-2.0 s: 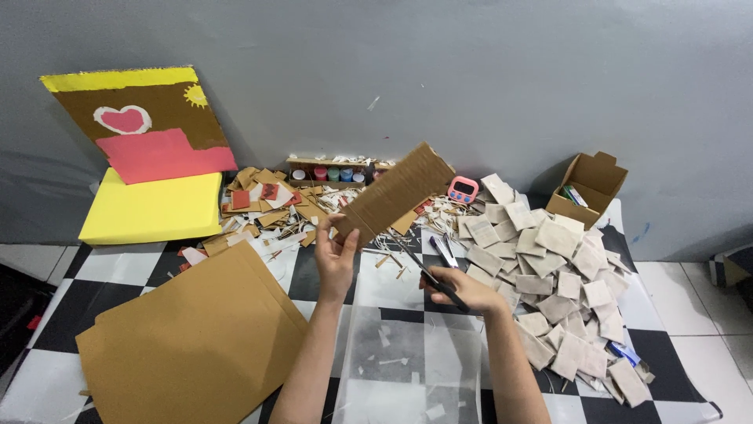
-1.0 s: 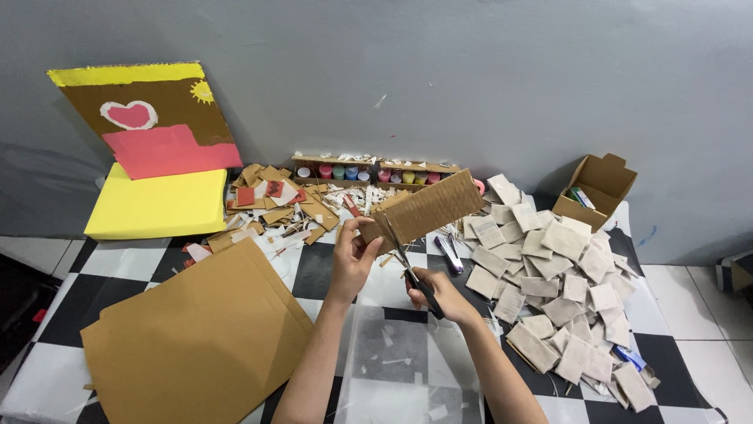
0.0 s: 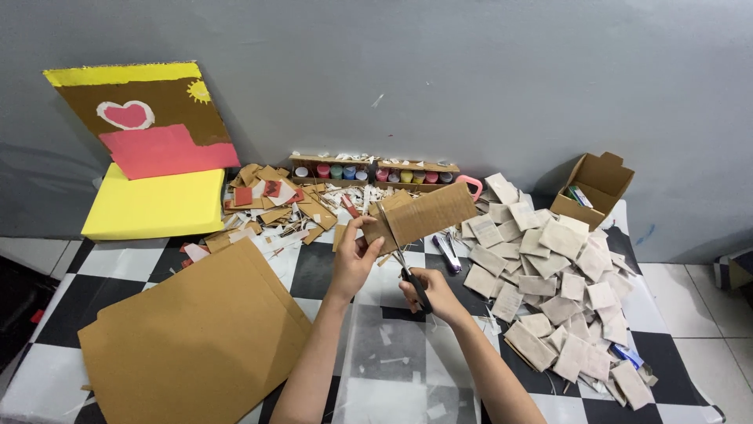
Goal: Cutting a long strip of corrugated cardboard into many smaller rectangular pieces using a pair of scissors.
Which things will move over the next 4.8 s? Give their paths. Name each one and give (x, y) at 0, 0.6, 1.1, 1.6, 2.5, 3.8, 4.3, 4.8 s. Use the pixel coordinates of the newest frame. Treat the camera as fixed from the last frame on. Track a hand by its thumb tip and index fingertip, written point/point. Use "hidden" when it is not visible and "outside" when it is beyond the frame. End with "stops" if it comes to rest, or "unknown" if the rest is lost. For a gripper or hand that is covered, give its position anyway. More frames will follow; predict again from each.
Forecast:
black-handled scissors: (408, 274) (397, 276) (424, 253) (427, 250) (425, 245) (479, 244) (475, 246) (465, 249)
long corrugated cardboard strip: (424, 214) (408, 222) (411, 229) (411, 229) (411, 229) (423, 230) (416, 235) (406, 240)
small cardboard template rectangle: (378, 234) (371, 235) (346, 229) (320, 238) (393, 249) (392, 248) (379, 240) (374, 241)
left hand: (380, 241)/(374, 223) (374, 238)/(369, 221) (346, 233)/(335, 210) (346, 243)/(345, 226) (396, 254)/(386, 236) (393, 245)/(382, 218) (381, 235)/(375, 215) (367, 232)/(370, 219)
right hand: (395, 284)/(406, 296) (383, 280)/(394, 298) (406, 258)/(411, 274) (410, 254)/(413, 270) (410, 253)/(412, 266) (445, 243)/(451, 245) (437, 246)/(442, 249) (424, 256)/(428, 255)

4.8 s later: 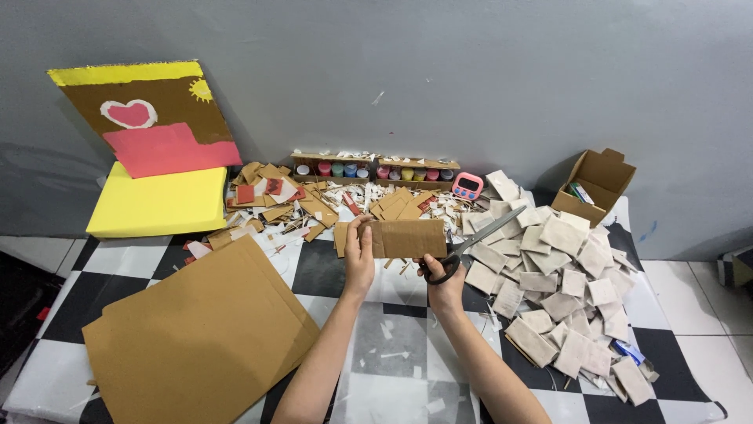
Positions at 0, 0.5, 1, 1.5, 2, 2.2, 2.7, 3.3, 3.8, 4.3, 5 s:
black-handled scissors: (464, 247) (465, 247) (466, 247) (469, 248) (444, 242) (421, 257) (394, 286) (391, 282) (389, 281) stops
long corrugated cardboard strip: (405, 238) (408, 240) (409, 240) (410, 241) (389, 223) (362, 211) (380, 221) (387, 221) (387, 222) (387, 221) (394, 225)
small cardboard template rectangle: (373, 239) (376, 242) (376, 242) (377, 243) (355, 235) (335, 230) (352, 236) (358, 237) stops
left hand: (365, 230)/(368, 217) (365, 232)/(373, 222) (364, 231)/(372, 222) (364, 230)/(371, 222) (346, 228)/(350, 219) (323, 227)/(325, 219) (335, 230)/(336, 224) (344, 230)/(343, 223) (343, 232)/(343, 225) (340, 232)/(341, 224) (350, 231)/(350, 224)
right hand: (423, 254)/(427, 253) (427, 259)/(429, 255) (427, 260)/(429, 256) (428, 259)/(430, 253) (419, 258)/(418, 253) (404, 277)/(404, 263) (382, 305)/(391, 296) (382, 302)/(389, 298) (381, 301)/(386, 300) (378, 296)/(387, 303) (378, 288)/(391, 303)

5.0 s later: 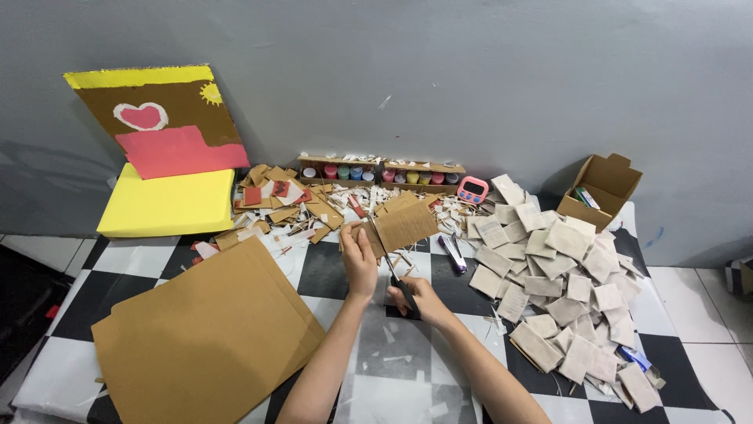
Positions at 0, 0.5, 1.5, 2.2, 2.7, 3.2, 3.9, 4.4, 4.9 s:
black-handled scissors: (395, 277) (398, 273) (435, 249) (435, 247) (445, 241) (446, 240) (469, 237) (460, 240) (447, 252)
long corrugated cardboard strip: (401, 226) (413, 234) (404, 239) (404, 239) (406, 237) (405, 237) (411, 248) (405, 257) (414, 246)
small cardboard template rectangle: (369, 239) (377, 241) hidden (357, 235) (386, 251) (384, 258) (383, 262) (382, 263) (395, 259)
small cardboard rectangle: hidden (381, 243) hidden (352, 231) (357, 235) stops
left hand: (358, 232)/(357, 225) (371, 235)/(372, 228) (364, 235)/(356, 226) (368, 246)/(356, 223) (406, 258)/(387, 235) (399, 254)/(390, 237) (396, 250)/(382, 220) (398, 251)/(393, 238) (395, 237)/(398, 231)
right hand: (385, 289)/(397, 304) (385, 284)/(394, 301) (418, 254)/(424, 268) (419, 253)/(424, 267) (431, 248)/(436, 250) (425, 251)/(436, 248) (435, 253)/(443, 244) (423, 261)/(430, 251) (406, 263)/(417, 264)

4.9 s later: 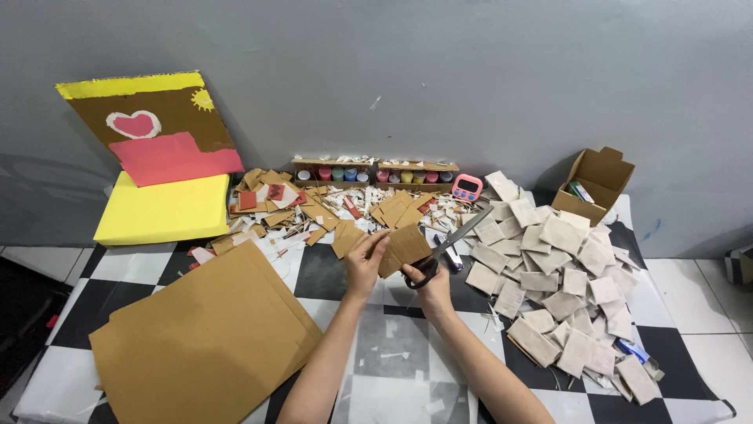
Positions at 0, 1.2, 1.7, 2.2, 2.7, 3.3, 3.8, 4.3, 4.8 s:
black-handled scissors: (440, 251) (469, 244) (467, 244) (466, 243) (464, 247) (441, 253) (418, 272) stops
long corrugated cardboard strip: (406, 246) (425, 237) (424, 239) (423, 238) (425, 238) (385, 214) (400, 225) stops
small cardboard template rectangle: (387, 259) (408, 248) (406, 249) (405, 249) (406, 248) (368, 228) (383, 234) stops
left hand: (386, 237)/(389, 231) (393, 242)/(397, 231) (395, 243)/(395, 230) (393, 243)/(393, 230) (400, 247)/(395, 237) (363, 231)/(356, 220) (376, 237)/(371, 224) stops
right hand: (400, 263)/(410, 263) (422, 252)/(434, 258) (420, 253)/(434, 259) (420, 255)/(432, 258) (419, 256)/(430, 256) (423, 274)/(427, 254) (408, 295)/(415, 282) (407, 296)/(413, 285) (405, 290)/(412, 289)

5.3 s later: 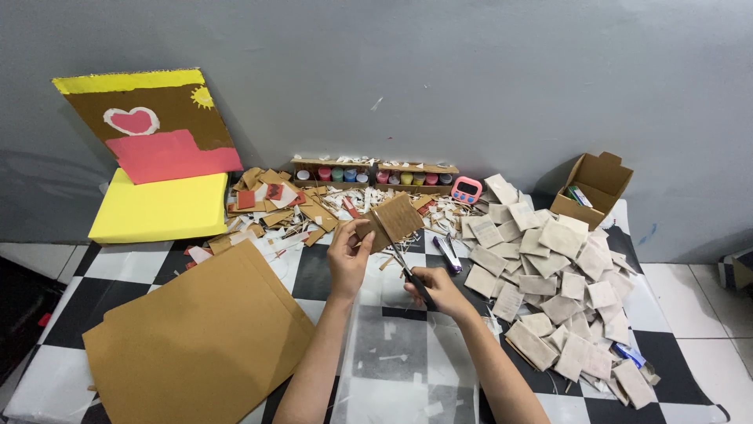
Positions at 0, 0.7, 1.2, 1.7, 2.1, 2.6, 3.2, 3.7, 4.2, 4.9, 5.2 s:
black-handled scissors: (409, 274) (409, 274) (398, 272) (422, 261) (433, 239) (446, 238) (446, 241) (447, 243) (448, 243) (441, 268) (426, 269)
long corrugated cardboard strip: (394, 220) (401, 226) (397, 229) (401, 241) (401, 241) (406, 244) (403, 250) (404, 251) (403, 251) (401, 246) (400, 245)
small cardboard template rectangle: (374, 232) (381, 238) (372, 237) (371, 250) (384, 248) (395, 253) (390, 247) stops
left hand: (369, 234)/(365, 222) (378, 239)/(374, 224) (371, 238)/(369, 224) (372, 247)/(370, 231) (385, 249)/(383, 232) (397, 254)/(396, 236) (388, 243)/(387, 222) (393, 246)/(393, 223) (396, 248)/(399, 230) (387, 246)/(391, 229) (387, 246)/(390, 231)
right hand: (401, 288)/(413, 296) (399, 283)/(411, 296) (389, 280)/(397, 297) (402, 264)/(411, 268) (416, 252)/(424, 247) (416, 253)/(424, 246) (414, 262)/(424, 252) (415, 261)/(425, 252) (415, 261)/(426, 252) (413, 261)/(425, 260) (408, 264)/(417, 262)

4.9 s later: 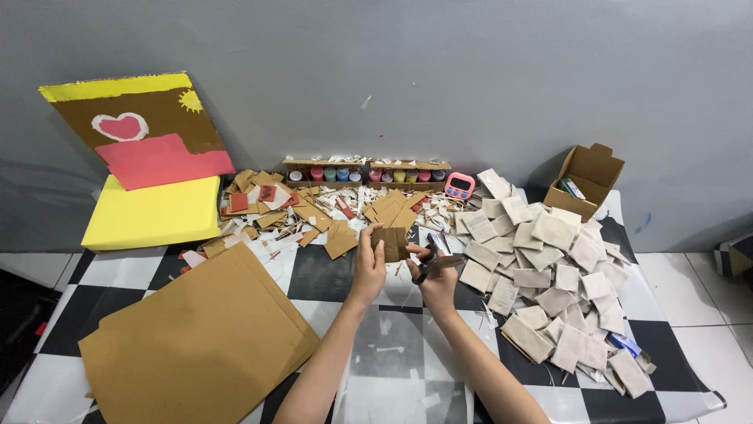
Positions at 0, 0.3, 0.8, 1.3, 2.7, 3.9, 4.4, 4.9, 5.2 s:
black-handled scissors: (433, 264) (418, 265) (416, 267) (414, 269) (397, 274) (396, 272) stops
long corrugated cardboard strip: (392, 244) (391, 243) (391, 243) (392, 242) (368, 228) (371, 232) (371, 235) (374, 238) (378, 240)
small cardboard template rectangle: (385, 245) (384, 244) (384, 246) (385, 244) (360, 233) (363, 236) (363, 237) (367, 241) (372, 242)
left hand: (379, 243)/(382, 227) (379, 244)/(381, 229) (378, 244)/(383, 229) (375, 242)/(384, 224) (348, 233)/(350, 212) (354, 234)/(354, 210) (356, 236)/(356, 212) (361, 240)/(356, 217) (364, 241)/(360, 218)
right hand: (405, 258)/(417, 257) (399, 262)/(409, 259) (398, 265)/(407, 263) (395, 267)/(404, 265) (386, 289)/(394, 286) (387, 284)/(397, 292) (381, 282)/(395, 294) stops

